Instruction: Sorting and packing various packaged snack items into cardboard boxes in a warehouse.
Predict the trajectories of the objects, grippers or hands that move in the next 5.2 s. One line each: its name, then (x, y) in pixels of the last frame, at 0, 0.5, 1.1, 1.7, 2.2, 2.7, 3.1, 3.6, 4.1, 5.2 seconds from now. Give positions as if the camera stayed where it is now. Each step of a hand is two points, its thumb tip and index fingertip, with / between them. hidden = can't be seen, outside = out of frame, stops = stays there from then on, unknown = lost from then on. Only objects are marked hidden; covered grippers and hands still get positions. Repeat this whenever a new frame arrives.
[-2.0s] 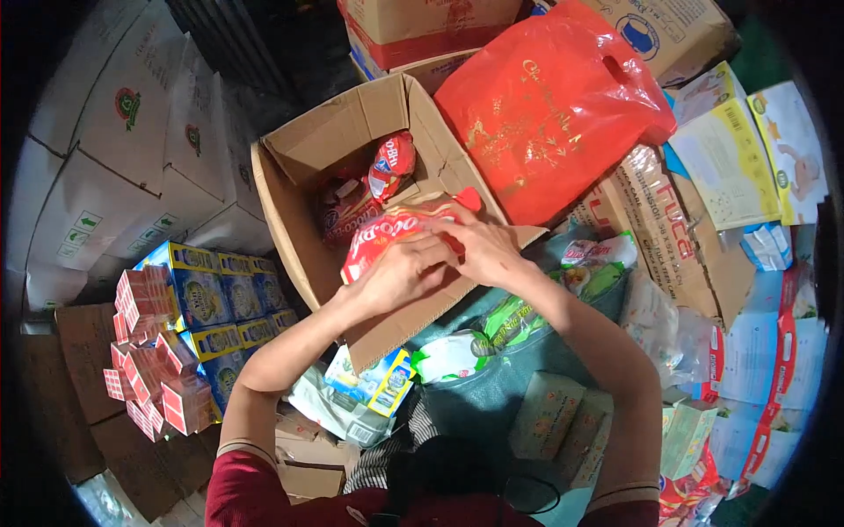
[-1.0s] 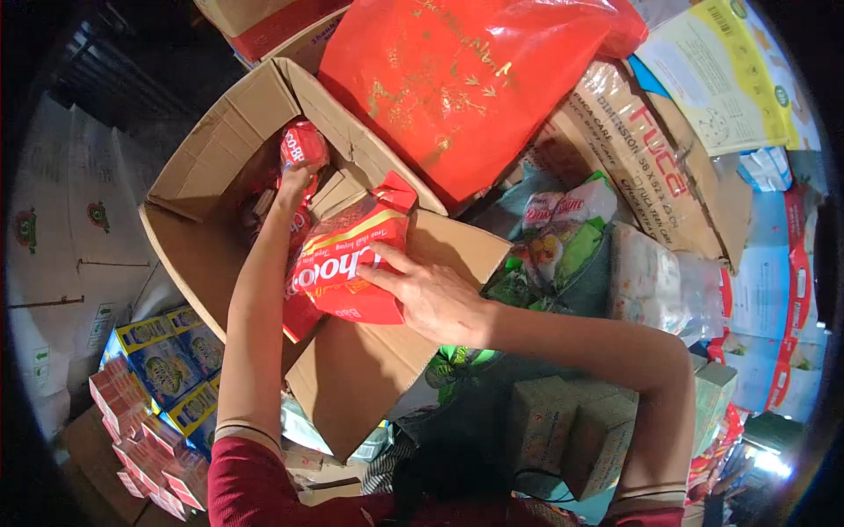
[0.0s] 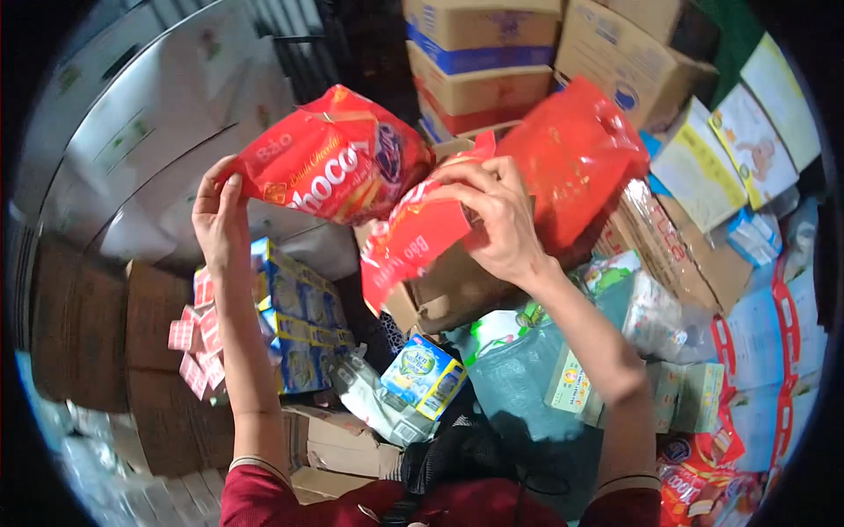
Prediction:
red Choco-BH snack bag: (419, 224) (289, 432) (267, 471) (328, 472) (310, 465) (342, 415) (380, 462) hidden (721, 489) (721, 489)
red Choco-BH snack bag: (336, 161) (205, 411) (213, 400) (234, 383) (220, 382) (249, 396) (256, 423) (716, 418) (716, 398) (710, 409)
left hand: (234, 176)/(234, 157) (167, 393)/(155, 384) (149, 426)/(133, 398) (250, 435)/(233, 409) (269, 417)/(281, 405) (329, 433)/(362, 417) (374, 466)/(426, 447) (722, 460)/(717, 429) (737, 432)/(729, 401) (737, 380)/(726, 364)
right hand: (455, 230)/(439, 202) (280, 393)/(254, 385) (222, 408)/(201, 396) (272, 384)/(260, 361) (255, 384)/(270, 370) (332, 323)/(352, 292) (354, 462)/(405, 366) unknown

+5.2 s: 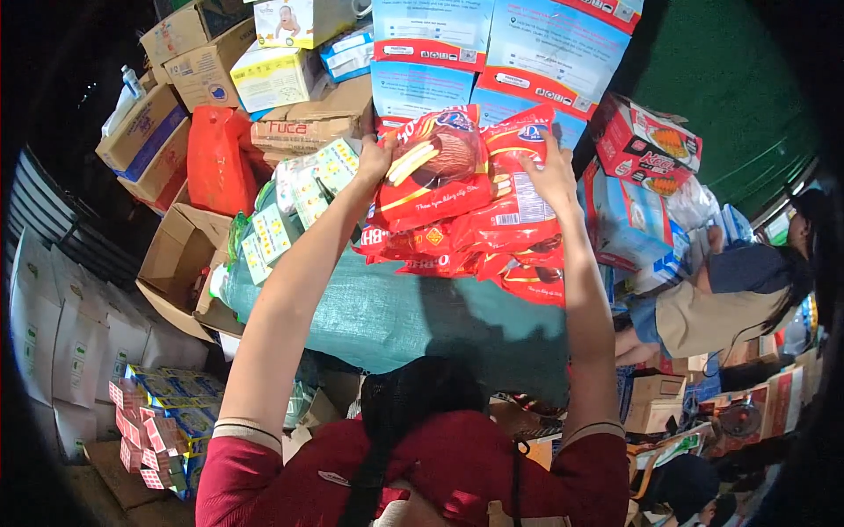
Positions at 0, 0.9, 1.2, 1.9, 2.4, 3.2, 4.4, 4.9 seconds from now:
red Choco-BH snack bag: (514, 187) (511, 185) (511, 184) (500, 183) (495, 192) stops
red Choco-BH snack bag: (433, 169) (427, 173) (423, 175) (427, 182) (413, 183) stops
red Choco-BH snack bag: hidden hidden hidden hidden (195, 290) (195, 290) (204, 285) (212, 286)
open brown cardboard box: (189, 267) (189, 267) (189, 267) (189, 267) (189, 267) (176, 282) (184, 263) (176, 264)
left hand: (382, 130)/(379, 134) (488, 190)/(455, 152) (485, 197)/(459, 154) (441, 188)/(421, 150) (206, 345)/(202, 332) (190, 407)/(188, 402) (203, 317)/(189, 302) (204, 316)/(191, 301)
right hand: (516, 153)/(539, 126) (491, 182)/(510, 151) (493, 176)/(509, 144) (469, 157)/(471, 134) (213, 273)/(205, 255) (177, 321)/(177, 312) (215, 305)/(214, 297) (208, 313)/(201, 307)

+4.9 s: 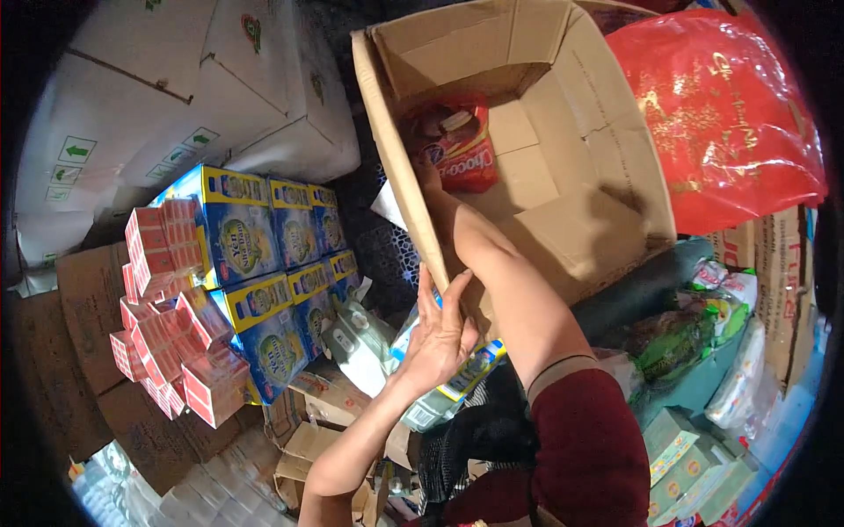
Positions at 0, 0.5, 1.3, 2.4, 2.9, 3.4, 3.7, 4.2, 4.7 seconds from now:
red Choco-BH snack bag: (451, 142) (414, 164) (479, 127) (724, 269) outside hidden outside outside outside
open brown cardboard box: (508, 152) (445, 179) (503, 158) (565, 268) (633, 484) stops
left hand: (466, 325)/(467, 272) (419, 333)/(407, 286) (472, 308)/(433, 259) (486, 418)/(524, 397) (478, 468)/(510, 432) outside outside outside outside
right hand: (405, 162)/(404, 148) (395, 205)/(400, 196) (499, 174)/(503, 168) (791, 202)/(764, 183) unknown

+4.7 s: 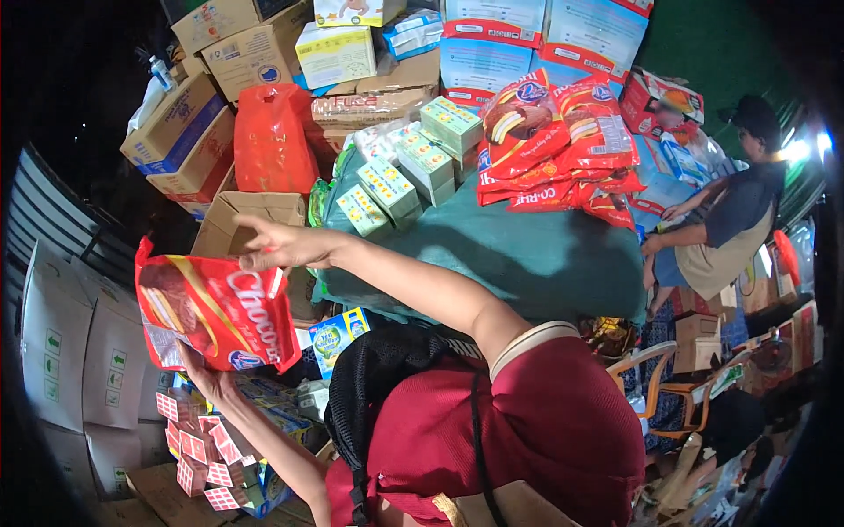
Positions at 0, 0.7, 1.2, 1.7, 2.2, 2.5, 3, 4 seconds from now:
red Choco-BH snack bag: (215, 311) (243, 305) (363, 197) (617, 75) (606, 102) (599, 104) (604, 109) (583, 101)
left hand: (178, 345)/(183, 325) (198, 344)/(214, 325) (242, 246)/(265, 227) (454, 178)/(460, 170) (533, 160)/(500, 142) (549, 149)/(518, 132) (546, 151)/(519, 133) (533, 166)/(512, 138)
right hand: (247, 270)/(241, 227) (292, 240)/(277, 242) (405, 178)/(388, 172) (660, 100)/(654, 89) (634, 118)/(635, 112) (623, 127)/(623, 122) (600, 132)/(605, 91) (578, 99)/(575, 77)

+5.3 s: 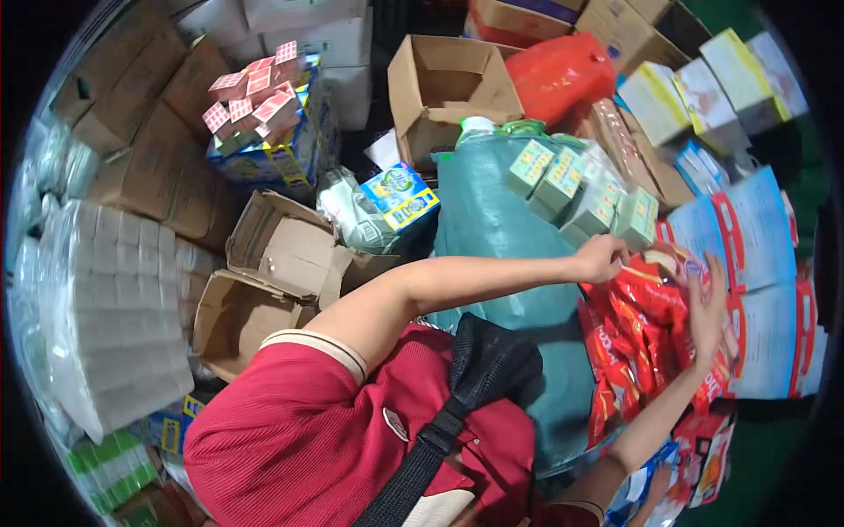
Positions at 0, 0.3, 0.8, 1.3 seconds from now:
left hand: (616, 266)/(621, 262) (600, 224)/(607, 221) (453, 152)/(438, 116) (336, 109)/(351, 113)
right hand: (695, 274)/(710, 255) (628, 216)/(637, 193) (482, 126)/(443, 127) (343, 35)/(345, 25)

